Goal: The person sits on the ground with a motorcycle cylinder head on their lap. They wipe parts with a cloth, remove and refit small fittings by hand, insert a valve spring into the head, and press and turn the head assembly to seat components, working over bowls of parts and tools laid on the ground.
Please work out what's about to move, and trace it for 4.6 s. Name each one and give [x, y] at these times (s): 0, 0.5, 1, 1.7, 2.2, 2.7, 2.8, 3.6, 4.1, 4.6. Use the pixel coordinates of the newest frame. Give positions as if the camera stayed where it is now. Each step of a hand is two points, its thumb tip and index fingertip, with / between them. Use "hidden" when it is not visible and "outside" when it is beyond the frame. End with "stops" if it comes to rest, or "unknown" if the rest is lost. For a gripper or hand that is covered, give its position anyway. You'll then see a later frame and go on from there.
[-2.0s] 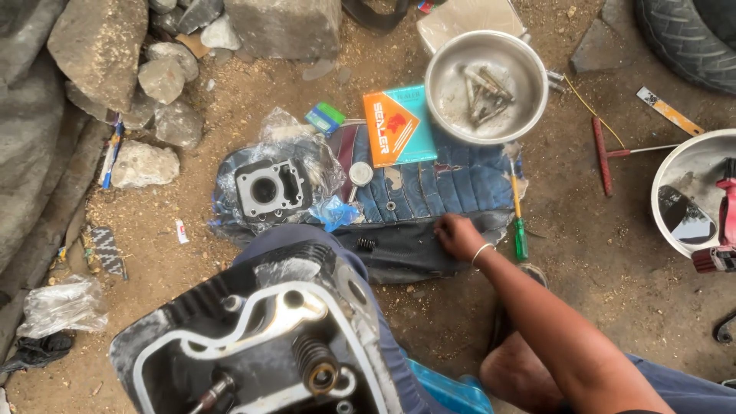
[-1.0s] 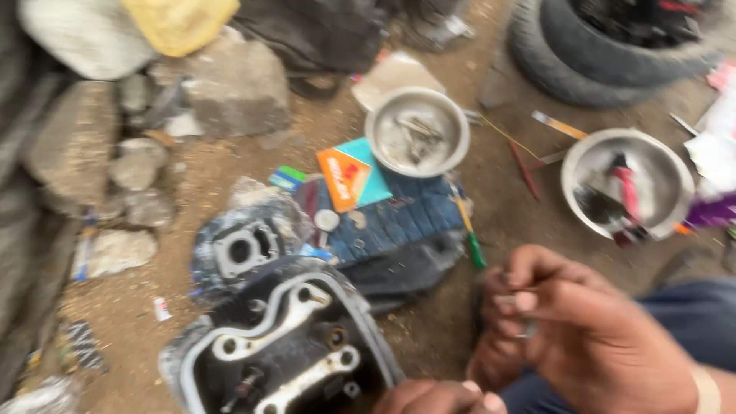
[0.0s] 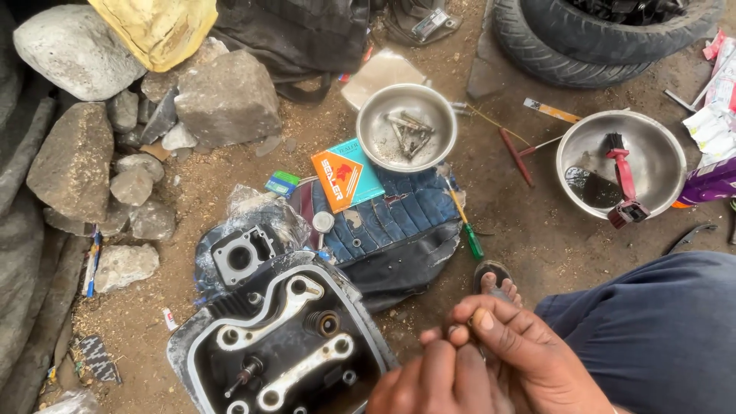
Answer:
small round metal spring retainer: hidden [446, 393] [499, 377] [490, 342] [479, 334] [477, 324] [478, 325] [478, 321] [469, 318] [473, 324]
left hand: [470, 342]/[455, 347] [439, 390]/[427, 379] [485, 374]/[491, 379] [481, 341]/[487, 340] [470, 333]/[466, 328] [468, 330]/[463, 321] [471, 336]/[463, 330] [469, 331]/[465, 320] [456, 328]/[456, 317] [460, 330]/[460, 321]
right hand: [485, 316]/[460, 313] [476, 308]/[456, 290] [495, 292]/[484, 281] [516, 354]/[511, 343] [510, 354]/[507, 341] [509, 355]/[504, 331] [495, 346]/[499, 320] [502, 348]/[508, 331] [541, 329]/[524, 307] [532, 323]/[513, 304]

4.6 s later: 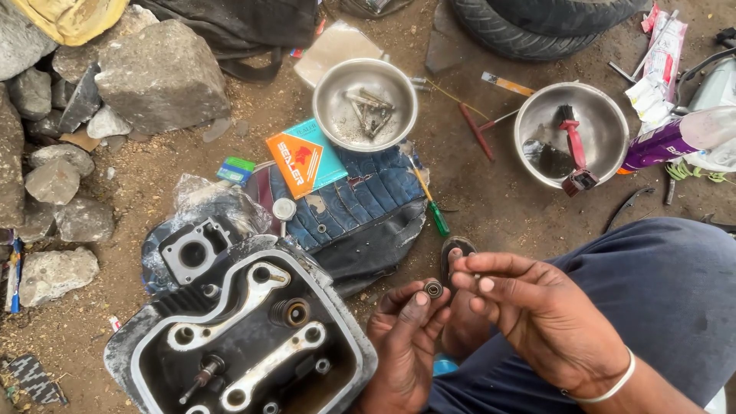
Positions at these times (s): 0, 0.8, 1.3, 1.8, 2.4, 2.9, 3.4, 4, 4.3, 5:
black finned cylinder head: [244, 334] [244, 334] [244, 334] [244, 334] [244, 334] [246, 356] [260, 347] [285, 338] [313, 330] [339, 349]
small round metal spring retainer: [434, 289] [431, 293] [439, 289] [438, 286] [377, 293] [310, 302] [317, 300] [329, 306] [353, 319] outside
coiled valve spring: [290, 312] [290, 312] [290, 312] [290, 312] [290, 312] [272, 315] [309, 297] [318, 306] [346, 303] [366, 390]
right hand: [488, 280]/[470, 265] [490, 284]/[476, 274] [453, 300]/[454, 281] [446, 295]/[456, 280] [447, 300]/[440, 287] [322, 309]/[314, 304] [327, 305]/[327, 295] [320, 313]/[294, 250] [360, 319]/[310, 227] outside/[297, 349]

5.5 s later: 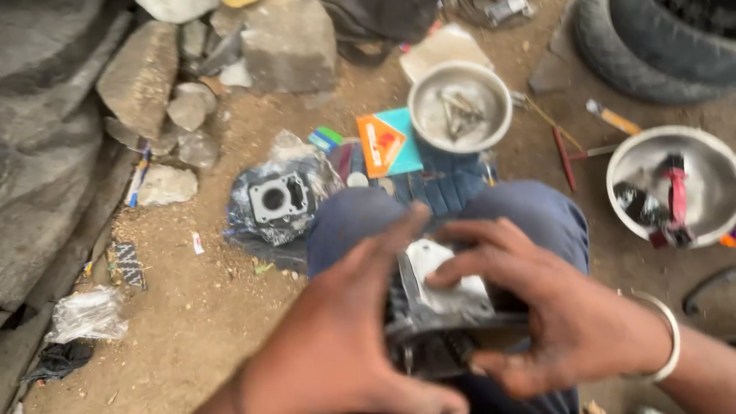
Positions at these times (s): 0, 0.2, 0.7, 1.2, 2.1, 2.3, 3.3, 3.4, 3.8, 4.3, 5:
black finned cylinder head: [443, 310] [444, 299] [441, 297] [444, 296] [435, 298] [440, 301] [443, 301] [445, 304] [445, 298] [450, 297] [434, 292]
small round metal spring retainer: [470, 359] [472, 360] [474, 356] [477, 341] [465, 315] [469, 330] [477, 340] [478, 343] [477, 333] [485, 340] hidden
coiled valve spring: [462, 351] [458, 340] [459, 340] [458, 322] [454, 304] [451, 313] [460, 323] [461, 326] [458, 313] [467, 322] [459, 320]
left hand: [440, 406]/[393, 194] [458, 389]/[401, 197] [454, 386]/[384, 207] [460, 356]/[401, 212] [448, 337]/[398, 189] [455, 352]/[376, 192] [468, 360]/[411, 230] [467, 361]/[415, 231] [469, 355]/[418, 233] [471, 350]/[414, 235] [462, 351]/[407, 234]
right hand: [487, 375]/[438, 285] [486, 362]/[445, 271] [487, 367]/[458, 282] [490, 359]/[458, 276] [483, 315]/[446, 250] [483, 327]/[449, 258] [490, 341]/[458, 274] [491, 341]/[459, 274] [499, 334]/[449, 264] [509, 347]/[443, 265] [520, 349]/[457, 256]

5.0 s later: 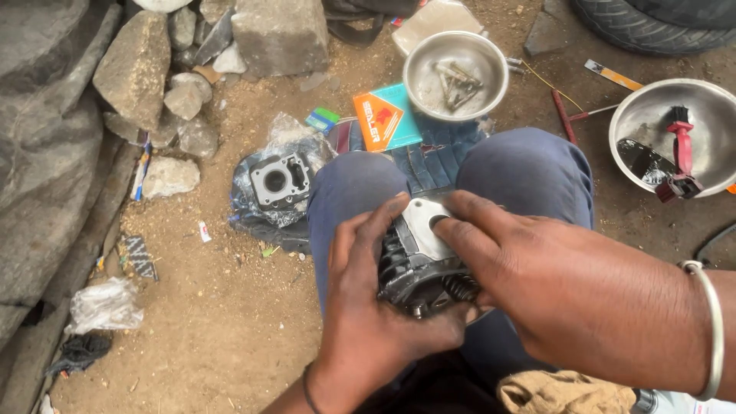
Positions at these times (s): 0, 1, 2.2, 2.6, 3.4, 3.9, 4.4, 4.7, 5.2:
black finned cylinder head: [431, 262] [455, 270] [424, 265] [425, 266] [436, 265] [433, 262] [442, 267] [446, 265] [446, 261]
coiled valve spring: [458, 287] [481, 300] [438, 293] [442, 292] [446, 297] [440, 292] [447, 296] hidden hidden
left hand: [460, 313]/[396, 198] [474, 322]/[451, 212] [429, 325]/[428, 148] [423, 319]/[460, 159] [432, 317]/[456, 218] [431, 317]/[445, 236] [438, 316]/[441, 237] [437, 315]/[448, 233] [431, 308]/[450, 236]
right hand: [520, 309]/[450, 221] [510, 319]/[477, 229] [465, 325]/[422, 236] [457, 323]/[424, 238] [458, 320]/[437, 238] [454, 320]/[433, 240] [453, 329]/[433, 237] [459, 319]/[441, 229] [458, 314]/[441, 225]

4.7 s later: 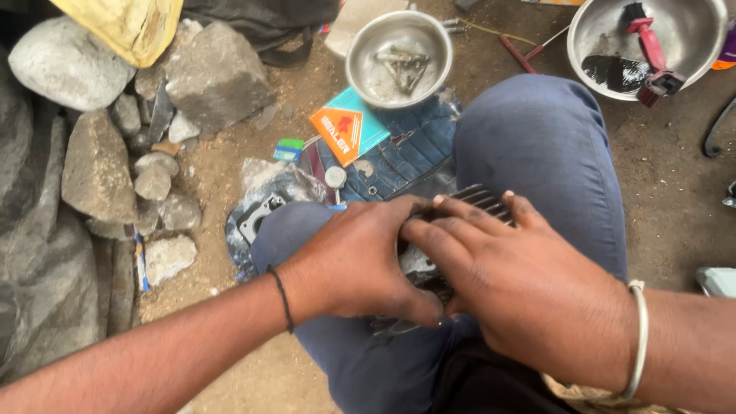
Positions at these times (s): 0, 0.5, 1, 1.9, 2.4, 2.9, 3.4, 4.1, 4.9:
black finned cylinder head: [435, 259] [433, 254] [430, 262] [436, 258] [436, 266] [430, 268] [431, 266] [426, 267] [412, 269]
left hand: [436, 318]/[428, 223] [429, 311]/[430, 226] [426, 329]/[427, 224] [432, 317]/[428, 208] [441, 320]/[432, 215] [427, 321]/[426, 218] [429, 315]/[426, 225] [440, 316]/[425, 228] [421, 302]/[411, 247]
right hand: [468, 305]/[416, 224] [466, 301]/[415, 221] [451, 318]/[413, 227] [461, 300]/[417, 236] [459, 298]/[416, 239] [458, 307]/[412, 238] [452, 309]/[408, 239] [456, 308]/[412, 231] [447, 305]/[402, 226]

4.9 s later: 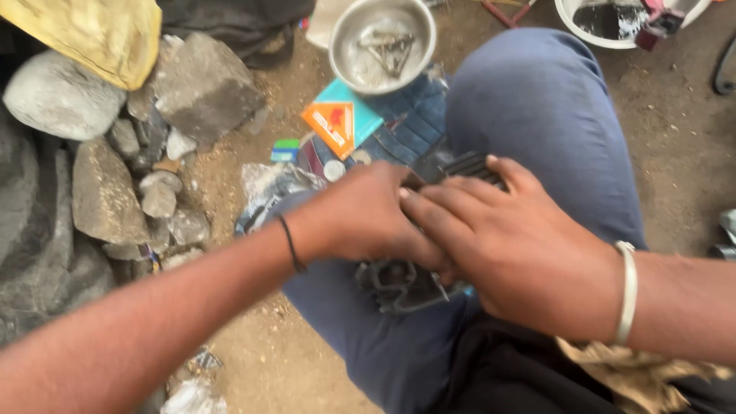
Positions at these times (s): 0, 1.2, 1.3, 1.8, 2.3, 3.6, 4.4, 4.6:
black finned cylinder head: [428, 236] [396, 225] [402, 224] [400, 205] [395, 202] [391, 214] [398, 217] [401, 217]
coiled valve spring: hidden [403, 263] [407, 264] [410, 254] [403, 248] [395, 258] [412, 262] [414, 264]
left hand: [441, 266]/[424, 215] [402, 279]/[360, 219] [401, 279]/[363, 219] [402, 263]/[365, 212] [408, 262]/[362, 204] [404, 270]/[348, 210] [421, 276]/[363, 216] [424, 278]/[360, 216]
right hand: [469, 268]/[410, 194] [421, 291]/[385, 201] [429, 293]/[390, 202] [425, 284]/[389, 200] [420, 282]/[387, 202] [424, 291]/[397, 222] [446, 301]/[414, 234] [444, 299]/[414, 235]

